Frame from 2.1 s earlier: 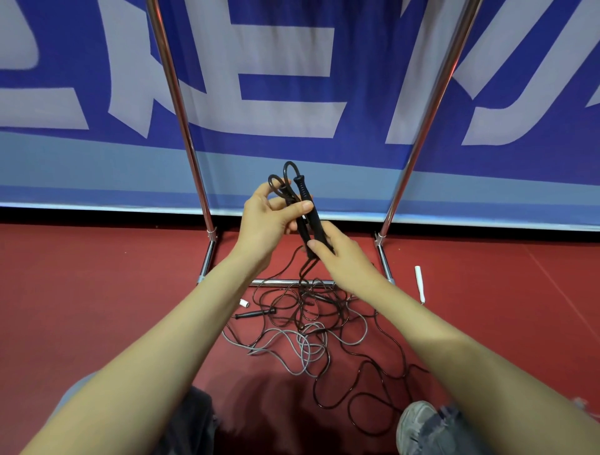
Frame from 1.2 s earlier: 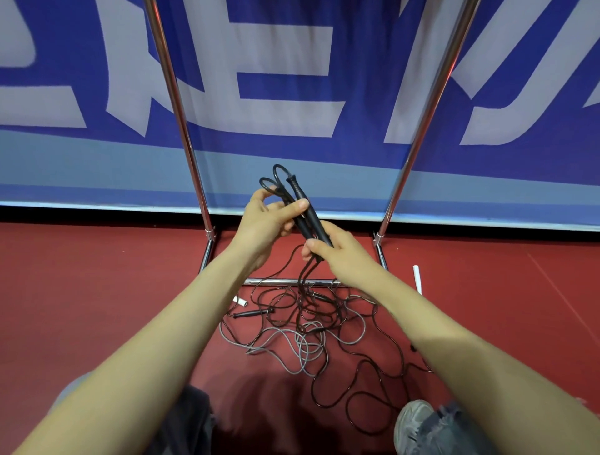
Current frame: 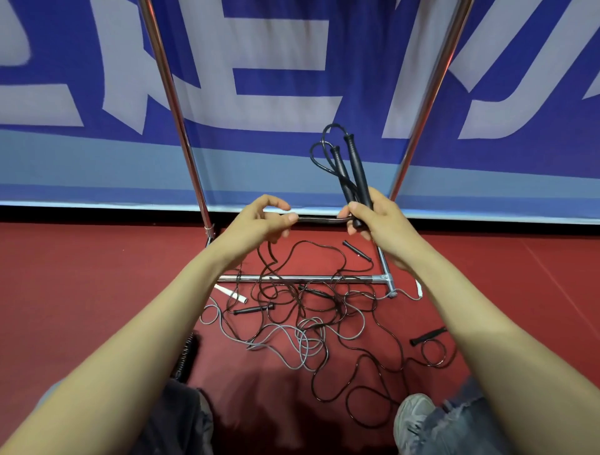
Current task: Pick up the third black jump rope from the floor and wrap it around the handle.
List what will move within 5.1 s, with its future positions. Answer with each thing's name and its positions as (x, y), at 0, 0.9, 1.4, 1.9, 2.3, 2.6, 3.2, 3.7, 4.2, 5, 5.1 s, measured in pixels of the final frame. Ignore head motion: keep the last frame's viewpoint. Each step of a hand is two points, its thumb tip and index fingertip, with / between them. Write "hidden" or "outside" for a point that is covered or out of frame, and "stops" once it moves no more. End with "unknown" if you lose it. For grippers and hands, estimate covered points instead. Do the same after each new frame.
black jump rope: (352, 183) (369, 180) (370, 182) (339, 203) (341, 198) (333, 193) (307, 202) (305, 191) (316, 190) (327, 217) (334, 205)
left hand: (296, 217)/(290, 212) (324, 225)/(316, 208) (328, 225)/(326, 238) (333, 238)/(326, 224) (333, 234)/(316, 211) (337, 237)/(320, 210) (309, 203)/(305, 192) (307, 190)/(297, 178) (294, 228)/(294, 224) (329, 226)/(321, 222) (326, 224)/(322, 226)
right hand: (350, 205)/(343, 202) (350, 197)/(343, 196) (351, 200)/(349, 197) (324, 220)/(318, 217) (325, 218)/(318, 213) (323, 219)/(317, 207) (300, 238)/(315, 200) (312, 220)/(310, 214) (326, 221)/(309, 205) (342, 234)/(346, 219) (346, 223)/(346, 207)

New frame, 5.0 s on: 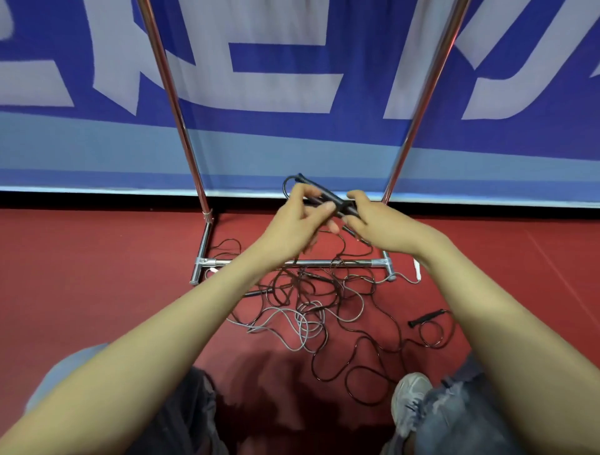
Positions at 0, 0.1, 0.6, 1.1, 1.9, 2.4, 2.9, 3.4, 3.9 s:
black jump rope: (328, 198) (335, 185) (330, 177) (303, 279) (322, 193) (317, 173) (312, 178) (314, 182) (321, 170)
left hand: (331, 206)/(322, 202) (327, 204)/(324, 206) (330, 213)/(313, 221) (308, 248)/(306, 226) (319, 206)/(311, 190) (306, 178)/(297, 183) (308, 193)/(305, 186) (314, 205)/(296, 191) (314, 197)/(299, 169)
right hand: (343, 215)/(347, 200) (347, 204)/(347, 187) (346, 197)/(350, 185) (324, 285)/(326, 273) (328, 207)/(327, 202) (326, 190)/(322, 189) (326, 195)/(324, 193) (315, 188)/(317, 205) (323, 186)/(318, 184)

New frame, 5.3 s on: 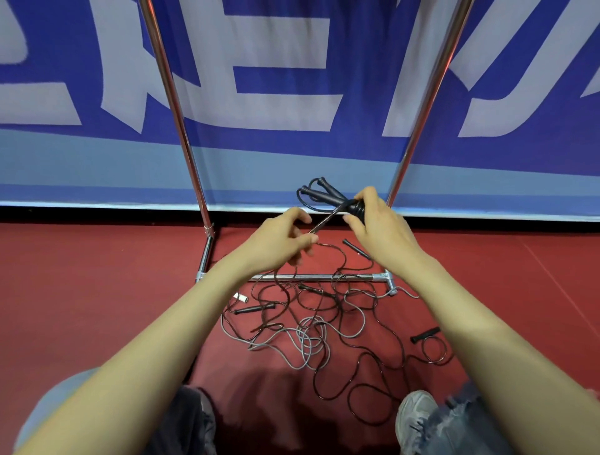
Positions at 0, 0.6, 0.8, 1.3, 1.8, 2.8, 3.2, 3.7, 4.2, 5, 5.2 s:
black jump rope: (341, 202) (340, 194) (344, 192) (334, 194) (316, 230) (333, 191) (338, 195) (338, 189) (328, 215) (340, 232) (342, 224)
left hand: (318, 236)/(313, 221) (334, 232)/(306, 204) (331, 215)/(317, 200) (323, 217)/(302, 215) (312, 240)/(307, 219) (317, 215)/(313, 192) (329, 221)/(322, 190) (316, 208)/(305, 196) (307, 227)/(303, 216) (329, 232)/(325, 211) (329, 229)/(324, 207)
right hand: (345, 212)/(357, 202) (338, 207)/(348, 193) (341, 204)/(352, 192) (339, 208)/(328, 191) (331, 233)/(311, 226) (337, 197)/(336, 196) (341, 189)/(345, 201) (345, 183)/(338, 199) (335, 203)/(330, 214) (329, 237)/(331, 231) (335, 228)/(335, 200)

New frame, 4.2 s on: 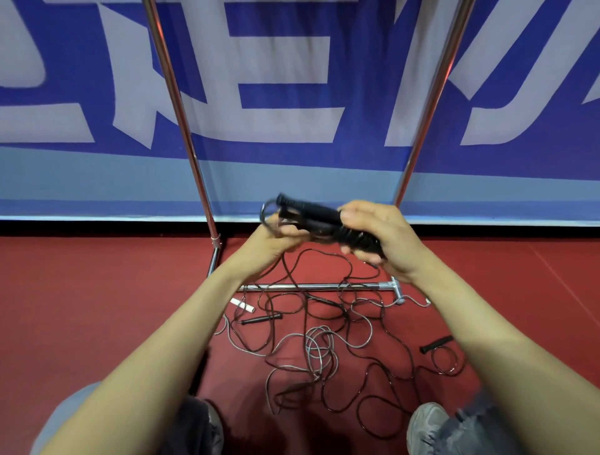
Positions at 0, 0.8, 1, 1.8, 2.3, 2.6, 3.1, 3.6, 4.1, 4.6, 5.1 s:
black jump rope: (332, 226) (344, 243) (346, 235) (344, 207) (322, 269) (337, 252) (354, 203) (333, 244) (339, 231) (342, 216) (331, 246)
left hand: (312, 238)/(308, 227) (333, 243)/(329, 222) (333, 240)/(328, 218) (322, 243)/(305, 236) (304, 260)/(301, 238) (328, 246)/(321, 232) (321, 227)/(321, 228) (316, 240)/(314, 228) (325, 227)/(313, 214) (311, 222)/(307, 211) (311, 252)/(305, 230)
right hand: (338, 215)/(334, 225) (333, 247)/(336, 241) (340, 239)/(339, 210) (344, 211)/(338, 187) (319, 267)/(308, 253) (325, 256)/(320, 245) (358, 195)/(350, 184) (333, 234)/(322, 231) (336, 229)/(329, 219) (341, 214)/(337, 193) (334, 235)/(316, 229)

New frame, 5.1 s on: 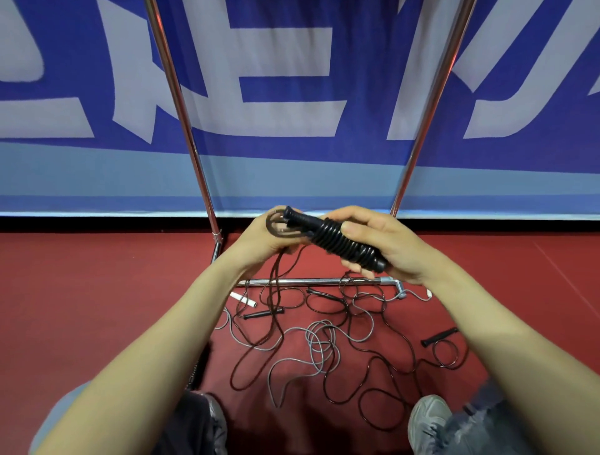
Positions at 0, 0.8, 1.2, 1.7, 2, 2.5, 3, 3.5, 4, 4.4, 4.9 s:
black jump rope: (335, 239) (350, 213) (352, 206) (339, 252) (338, 268) (348, 218) (351, 211) (334, 288) (336, 262) (348, 232) (345, 246)
left hand: (315, 245)/(309, 224) (319, 216)/(313, 212) (316, 222)/(309, 220) (299, 244)/(298, 224) (319, 255)/(310, 237) (315, 218)/(304, 205) (321, 224)/(310, 234) (307, 277)/(301, 256) (315, 241)/(311, 232) (310, 214)/(301, 214) (309, 246)/(304, 241)
right hand: (338, 229)/(320, 223) (347, 215)/(340, 185) (347, 207)/(342, 188) (332, 253)/(317, 236) (331, 273)/(328, 261) (343, 219)/(336, 187) (347, 205)/(337, 176) (323, 296)/(305, 279) (322, 266)/(308, 237) (335, 227)/(336, 194) (336, 242)/(318, 215)

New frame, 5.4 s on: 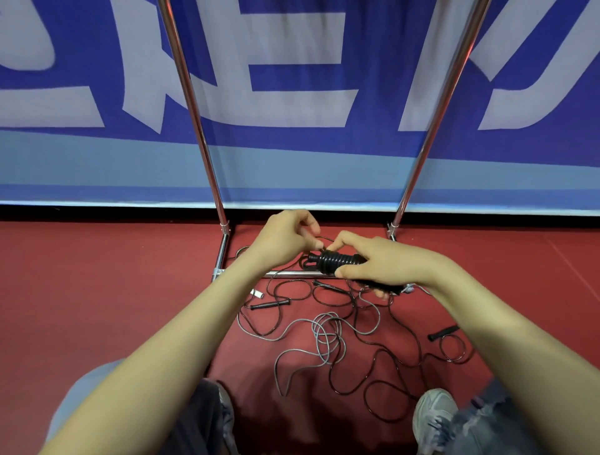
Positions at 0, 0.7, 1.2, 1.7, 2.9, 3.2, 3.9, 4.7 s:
black jump rope: (349, 266) (351, 222) (347, 218) (336, 228) (315, 246) (320, 253) (322, 251) (319, 257)
left hand: (318, 245)/(317, 234) (324, 213)/(321, 212) (314, 198)/(331, 204) (317, 198)/(331, 196) (319, 212)/(327, 206) (324, 218)/(330, 213) (328, 217)/(338, 208) (333, 232)/(344, 215)
right hand: (335, 273)/(328, 256) (341, 225)/(331, 188) (336, 226)/(330, 185) (324, 234)/(322, 190) (337, 227)/(322, 227) (342, 214)/(349, 200) (347, 215)/(343, 203) (349, 229)/(342, 199)

